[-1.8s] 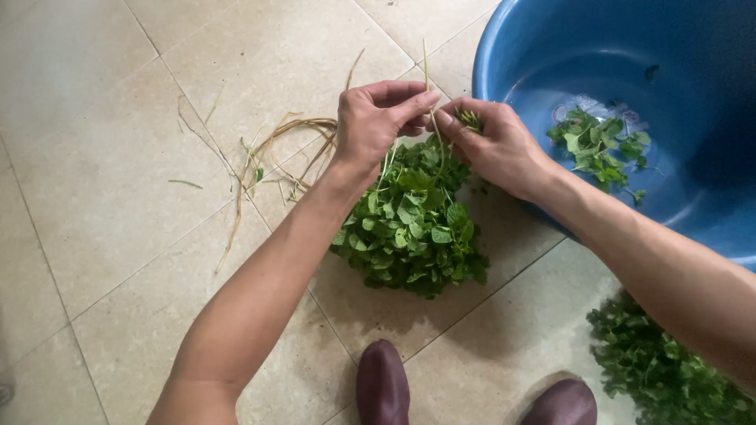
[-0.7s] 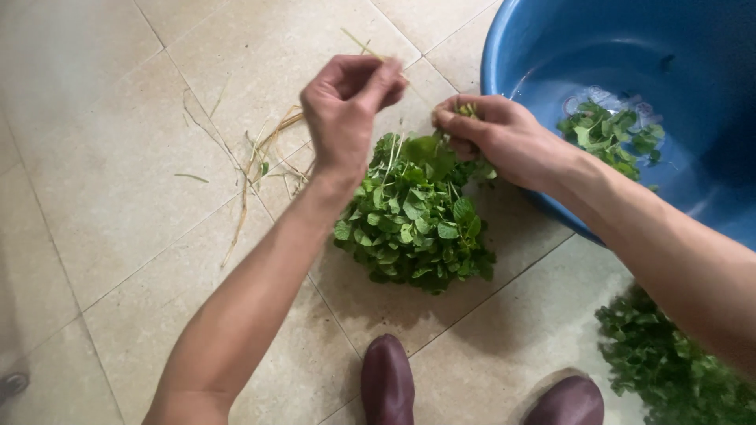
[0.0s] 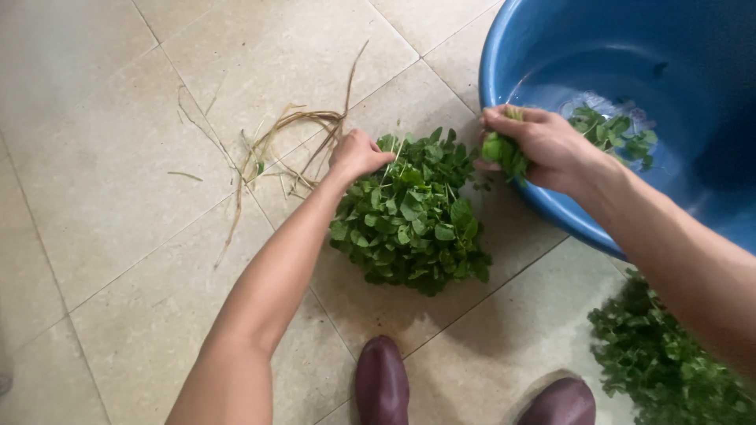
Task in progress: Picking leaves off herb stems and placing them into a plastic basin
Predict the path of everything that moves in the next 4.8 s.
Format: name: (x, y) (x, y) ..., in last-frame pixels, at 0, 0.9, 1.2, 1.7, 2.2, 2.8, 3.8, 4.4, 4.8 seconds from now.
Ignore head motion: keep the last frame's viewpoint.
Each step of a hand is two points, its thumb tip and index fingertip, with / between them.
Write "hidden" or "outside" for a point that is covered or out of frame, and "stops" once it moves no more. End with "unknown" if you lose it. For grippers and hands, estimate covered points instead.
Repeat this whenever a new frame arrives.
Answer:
leafy herb sprig: hidden (444, 116) (394, 131) (411, 116) (417, 116) (382, 100) (372, 93) (405, 81) (409, 85)
handful of picked herb leaves: (503, 149) (504, 107) (514, 103) (482, 142) (476, 122) (472, 144) (461, 147) (495, 99) (466, 120)
left hand: (393, 163)/(381, 165) (450, 120)/(451, 113) (403, 99)/(409, 95) (421, 107)/(421, 101) (425, 108)/(425, 99) (388, 72)/(394, 77) (343, 30)/(348, 37) (391, 55)/(399, 57) (393, 59)/(401, 64)
right hand: (489, 112)/(485, 123) (455, 109)/(448, 107) (474, 113)/(477, 117) (447, 136)/(439, 116) (435, 131)/(439, 138) (434, 155)/(421, 149) (421, 158)/(406, 159) (460, 86)/(454, 98) (438, 114)/(426, 123)

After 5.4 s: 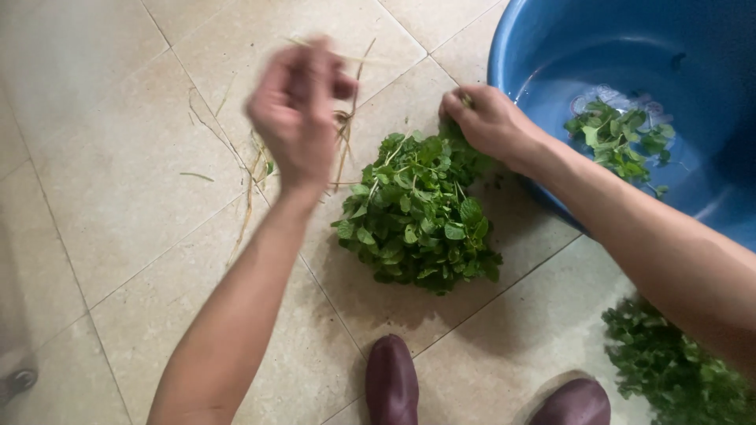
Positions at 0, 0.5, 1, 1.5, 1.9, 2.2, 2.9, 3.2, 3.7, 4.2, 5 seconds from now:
leafy herb sprig: hidden hidden hidden hidden (407, 99) (448, 102) (426, 102) (427, 87) hidden hidden hidden
handful of picked herb leaves: (463, 132) (441, 154) (458, 140) (492, 154) (508, 151) (509, 120) (505, 153) (486, 148) (499, 148) (513, 165) (555, 154)
left hand: (318, 50)/(332, 58) (354, 118)/(353, 113) (433, 123)/(432, 129) (387, 150)/(382, 152) (408, 111)/(405, 105) (440, 117)/(442, 114) (432, 97)/(430, 99) (439, 87)/(429, 83) (288, 83)/(279, 75) (392, 160)/(390, 162) (365, 94)/(365, 89)
right hand: (445, 102)/(441, 123) (424, 159)/(426, 160) (438, 145)/(439, 151) (482, 109)/(477, 125) (489, 107)/(486, 119) (474, 83)/(449, 75) (460, 123)/(455, 134) (421, 113)/(419, 124) (500, 97)/(486, 106) (484, 117)/(481, 135) (485, 208)/(483, 216)

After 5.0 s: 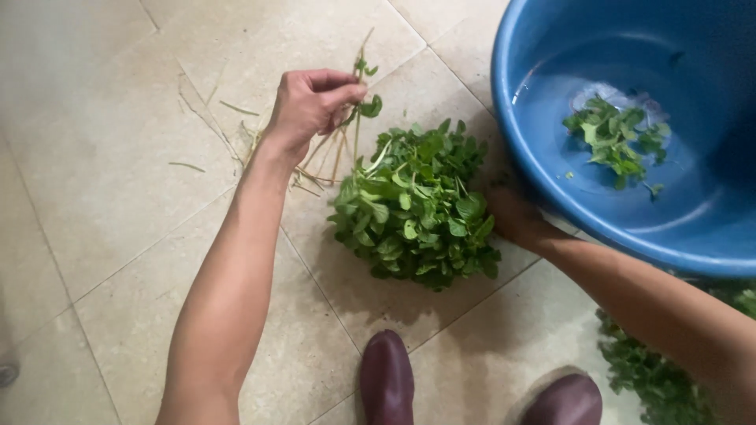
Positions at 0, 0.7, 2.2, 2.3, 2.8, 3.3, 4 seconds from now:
leafy herb sprig: (357, 128) (439, 140) (465, 158) (458, 157) (436, 135) (414, 88) (417, 87)
handful of picked herb leaves: (569, 160) (612, 151) (612, 151) (612, 151) (612, 151) hidden hidden
left hand: (365, 91)/(365, 86) (456, 101)/(459, 98) (463, 91)/(446, 85) (460, 91)/(447, 82) (418, 65)/(411, 57) (426, 77)/(423, 73) (399, 61)/(400, 65)
right hand: (482, 208)/(480, 216) (552, 92)/(541, 72) (435, 126)/(435, 131) (447, 125)/(442, 137) (470, 162)/(437, 164) (504, 98)/(478, 113) (485, 126)/(479, 135)

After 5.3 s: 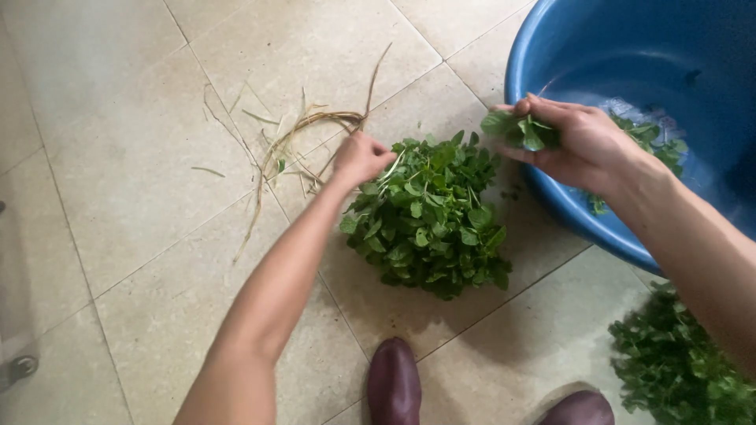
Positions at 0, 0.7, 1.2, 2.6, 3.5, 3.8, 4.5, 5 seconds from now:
small herb sprig: hidden (419, 142) (454, 147) hidden hidden hidden hidden hidden
leafy herb sprig: hidden hidden hidden hidden (451, 105) (466, 109) (474, 132) hidden
handful of picked herb leaves: (520, 130) (511, 166) (507, 139) (525, 162) (521, 126) (537, 112) (516, 133) (602, 96)
left hand: (395, 157)/(392, 164) (413, 144)/(415, 151) (448, 153)/(450, 153) (414, 171)/(403, 173) (435, 125)/(439, 124) (443, 139)/(449, 137) (466, 145)/(473, 146) (418, 115)/(416, 117)
right hand: (529, 101)/(529, 110) (484, 132)/(478, 145) (473, 138)/(473, 155) (507, 128)/(498, 136) (488, 112)/(484, 104) (505, 96)/(500, 67) (470, 138)/(474, 148) (564, 72)/(559, 88)

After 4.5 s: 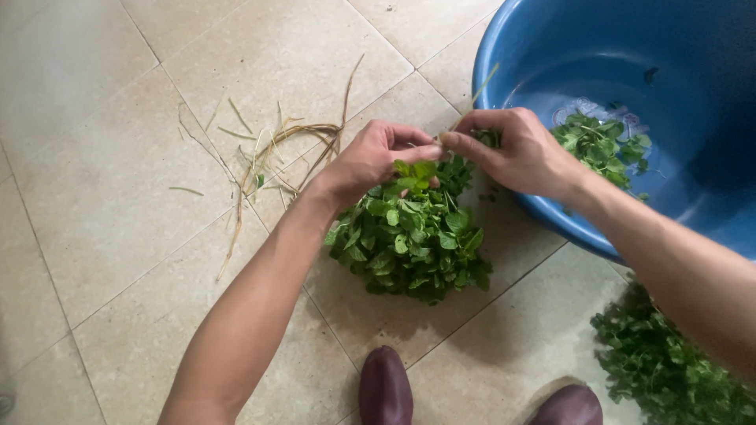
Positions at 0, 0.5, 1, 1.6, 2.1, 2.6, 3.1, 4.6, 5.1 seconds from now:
leafy herb sprig: hidden hidden hidden hidden (379, 140) (386, 145) (406, 121) hidden hidden
handful of picked herb leaves: (487, 138) (561, 100) (464, 140) (499, 156) (505, 141) (497, 144) (462, 157) (495, 172) (474, 172)
left hand: (440, 152)/(447, 152) (393, 125)/(392, 126) (435, 123)/(427, 122) (386, 174)/(386, 171) (383, 143)/(385, 137) (398, 125)/(396, 120) (388, 87)/(382, 87) (406, 203)/(403, 197) (367, 180)/(363, 174)
right hand: (443, 145)/(448, 154) (524, 78)/(521, 94) (434, 141)/(434, 150) (488, 116)/(484, 130) (471, 135)/(473, 146) (470, 103)/(472, 132) (432, 158)/(422, 168) (469, 141)/(466, 152) (440, 156)/(435, 163)

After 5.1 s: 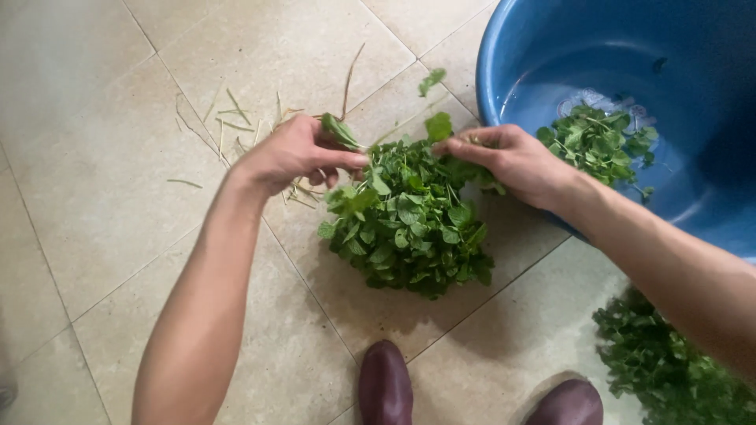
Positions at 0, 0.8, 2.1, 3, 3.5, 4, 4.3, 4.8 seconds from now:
long leafy herb sprig: (376, 145) (433, 163) (419, 129) (407, 112) (401, 100) (380, 87) (407, 94) hidden
handful of picked herb leaves: (475, 163) (501, 115) (467, 134) (469, 143) (466, 139) (506, 93) (467, 136) (514, 118)
left hand: (365, 172)/(361, 165) (449, 150)/(453, 145) (430, 100)/(414, 101) (407, 79)/(395, 88) (399, 82)/(396, 85) (391, 84)/(387, 87) (413, 92)/(411, 91) (299, 136)/(292, 136)
right hand: (440, 147)/(435, 154) (441, 126)/(453, 91) (449, 113)/(451, 134) (428, 155)/(431, 152) (441, 148)/(438, 153) (467, 95)/(459, 91) (437, 135)/(457, 153) (513, 85)/(499, 94)

